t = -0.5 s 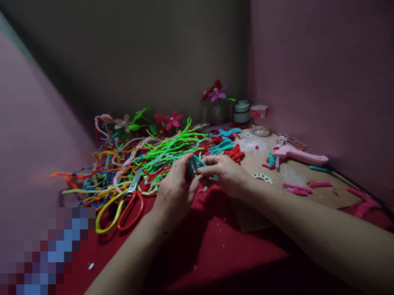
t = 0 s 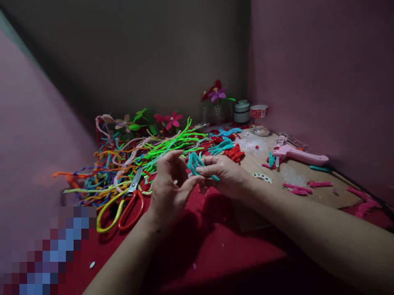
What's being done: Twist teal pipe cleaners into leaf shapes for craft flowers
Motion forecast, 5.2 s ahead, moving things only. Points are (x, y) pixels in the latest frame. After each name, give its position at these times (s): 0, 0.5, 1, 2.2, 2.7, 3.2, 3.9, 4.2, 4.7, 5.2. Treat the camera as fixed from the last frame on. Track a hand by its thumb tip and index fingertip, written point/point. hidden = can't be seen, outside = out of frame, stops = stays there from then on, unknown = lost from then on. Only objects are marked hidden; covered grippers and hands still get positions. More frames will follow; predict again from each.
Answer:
teal pipe cleaner: (195, 164) (197, 163) (200, 165) (195, 172) (195, 170) (198, 163) (194, 159) (193, 159) (195, 162) (194, 158)
left hand: (196, 176)/(187, 154) (193, 177)/(196, 183) (192, 188)/(202, 187) (198, 179)/(189, 185) (196, 177)/(192, 175) (201, 175)/(198, 180) (191, 170)/(188, 169) (195, 172)/(189, 171) (196, 172)/(191, 172) (195, 169)/(198, 169)
right hand: (198, 173)/(198, 171) (199, 170)/(202, 170) (201, 171)/(205, 171) (193, 176)/(198, 180) (192, 176)/(199, 180) (198, 170)/(201, 172) (199, 160)/(205, 162) (200, 156)/(206, 159) (196, 169)/(204, 164) (201, 158)/(210, 157)

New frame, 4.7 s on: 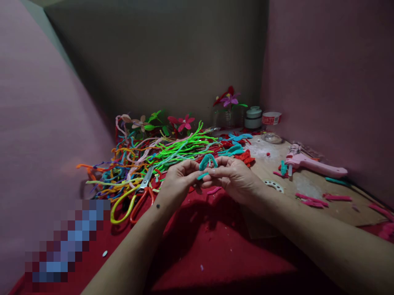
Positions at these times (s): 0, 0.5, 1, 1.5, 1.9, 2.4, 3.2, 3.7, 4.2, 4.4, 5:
teal pipe cleaner: (207, 163) (208, 159) (208, 159) (210, 161) (212, 161) (210, 162) (214, 166) (213, 169) (211, 171) (211, 169) (208, 169)
left hand: (208, 173)/(203, 173) (208, 170)/(210, 170) (208, 171)/(208, 172) (206, 175)/(208, 173) (207, 173)/(209, 171) (210, 171)/(211, 169) (210, 177)/(210, 175) (214, 181)/(213, 188) (211, 181)/(208, 188) (211, 180)/(206, 188) (211, 175)/(209, 175)
right hand: (208, 170)/(216, 166) (215, 160)/(223, 159) (208, 167)/(210, 168) (215, 169)/(219, 174) (209, 171)/(210, 173) (208, 168)/(213, 172) (216, 156)/(219, 162) (215, 159)/(220, 166) (214, 161)/(221, 166) (215, 162)/(221, 164) (212, 163)/(216, 166)

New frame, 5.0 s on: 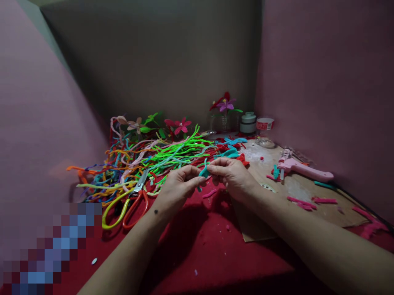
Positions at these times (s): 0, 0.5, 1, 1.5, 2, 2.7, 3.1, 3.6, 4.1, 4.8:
teal pipe cleaner: (204, 174) (204, 177) (205, 175) (204, 170) (194, 173) (194, 184) (195, 186) (196, 186) (197, 185) (201, 189)
left hand: (207, 179)/(205, 179) (205, 184)/(200, 188) (206, 183)/(203, 185) (199, 171)/(197, 168) (198, 179)/(198, 179) (195, 188)/(196, 185) (197, 188)/(195, 187) (198, 189)/(194, 189) (197, 182)/(197, 185) (202, 184)/(200, 189)
right hand: (208, 167)/(211, 170) (207, 170)/(212, 173) (207, 165)/(210, 170) (199, 174)/(203, 184) (199, 186)/(201, 191) (200, 193)/(202, 201) (200, 193)/(203, 200) (199, 195)/(201, 202) (200, 192)/(203, 199) (200, 195)/(204, 202)

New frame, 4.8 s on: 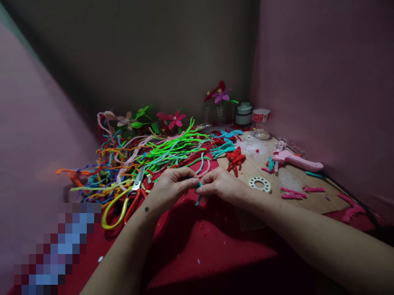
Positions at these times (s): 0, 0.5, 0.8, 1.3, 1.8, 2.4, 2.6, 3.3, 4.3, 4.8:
teal pipe cleaner: (199, 186) (197, 182) (197, 180) (196, 175) (197, 178) (195, 178) (196, 181) (203, 167) (209, 161) (211, 160)
left hand: (200, 181)/(198, 185) (197, 175)/(196, 179) (197, 172)/(194, 176) (199, 173)/(197, 178) (195, 170)/(194, 175) (192, 170)/(193, 172) (195, 172)/(193, 176) (202, 178)/(199, 183) (212, 175)/(211, 182) (215, 179)/(211, 184)
right hand: (198, 192)/(203, 198) (197, 188)/(203, 195) (197, 187)/(205, 194) (196, 184)/(202, 191) (196, 186)/(201, 191) (196, 187)/(199, 192) (196, 190)/(200, 195) (200, 173)/(206, 178) (204, 166)/(208, 171) (207, 166)/(212, 172)

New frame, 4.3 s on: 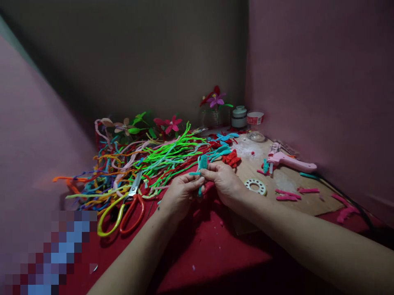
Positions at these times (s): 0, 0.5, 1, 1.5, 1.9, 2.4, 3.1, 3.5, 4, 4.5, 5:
teal pipe cleaner: (203, 166) (205, 164) (207, 160) (205, 162) (209, 162) (205, 164) (196, 172) (191, 179) (190, 190) stops
left hand: (206, 179)/(205, 186) (209, 183)/(206, 188) (195, 175)/(192, 175) (201, 178)/(198, 179) (208, 182)/(206, 184) (211, 189)/(204, 190) (192, 175)/(192, 174) (195, 186)/(194, 186) (193, 199)/(195, 192) (196, 196)/(195, 192) (192, 185)/(190, 188)
right hand: (198, 171)/(202, 176) (201, 171)/(206, 176) (204, 165)/(210, 171) (201, 167)/(207, 174) (202, 167)/(208, 173) (201, 171)/(207, 176) (194, 181)/(200, 185) (195, 191)/(200, 193) (195, 201)/(201, 203) (197, 201)/(199, 204) (194, 198)/(201, 200)

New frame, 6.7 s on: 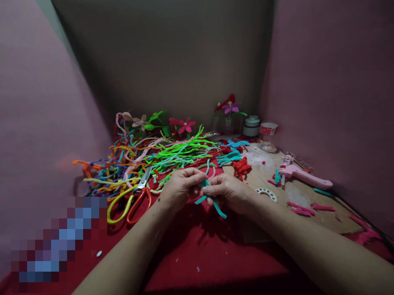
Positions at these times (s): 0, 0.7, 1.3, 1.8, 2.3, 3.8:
teal pipe cleaner: (206, 186) (208, 192) (208, 176) (211, 172) (215, 168) (217, 166)
left hand: (206, 174)/(204, 181) (209, 178)/(203, 185) (210, 185)/(205, 179) (205, 182)/(206, 183) (209, 176)/(207, 182) (217, 187)/(214, 191)
right hand: (203, 193)/(205, 198) (202, 192)/(206, 198) (209, 174)/(209, 186) (206, 178)/(209, 183) (211, 170)/(217, 175) (211, 172)/(218, 179)

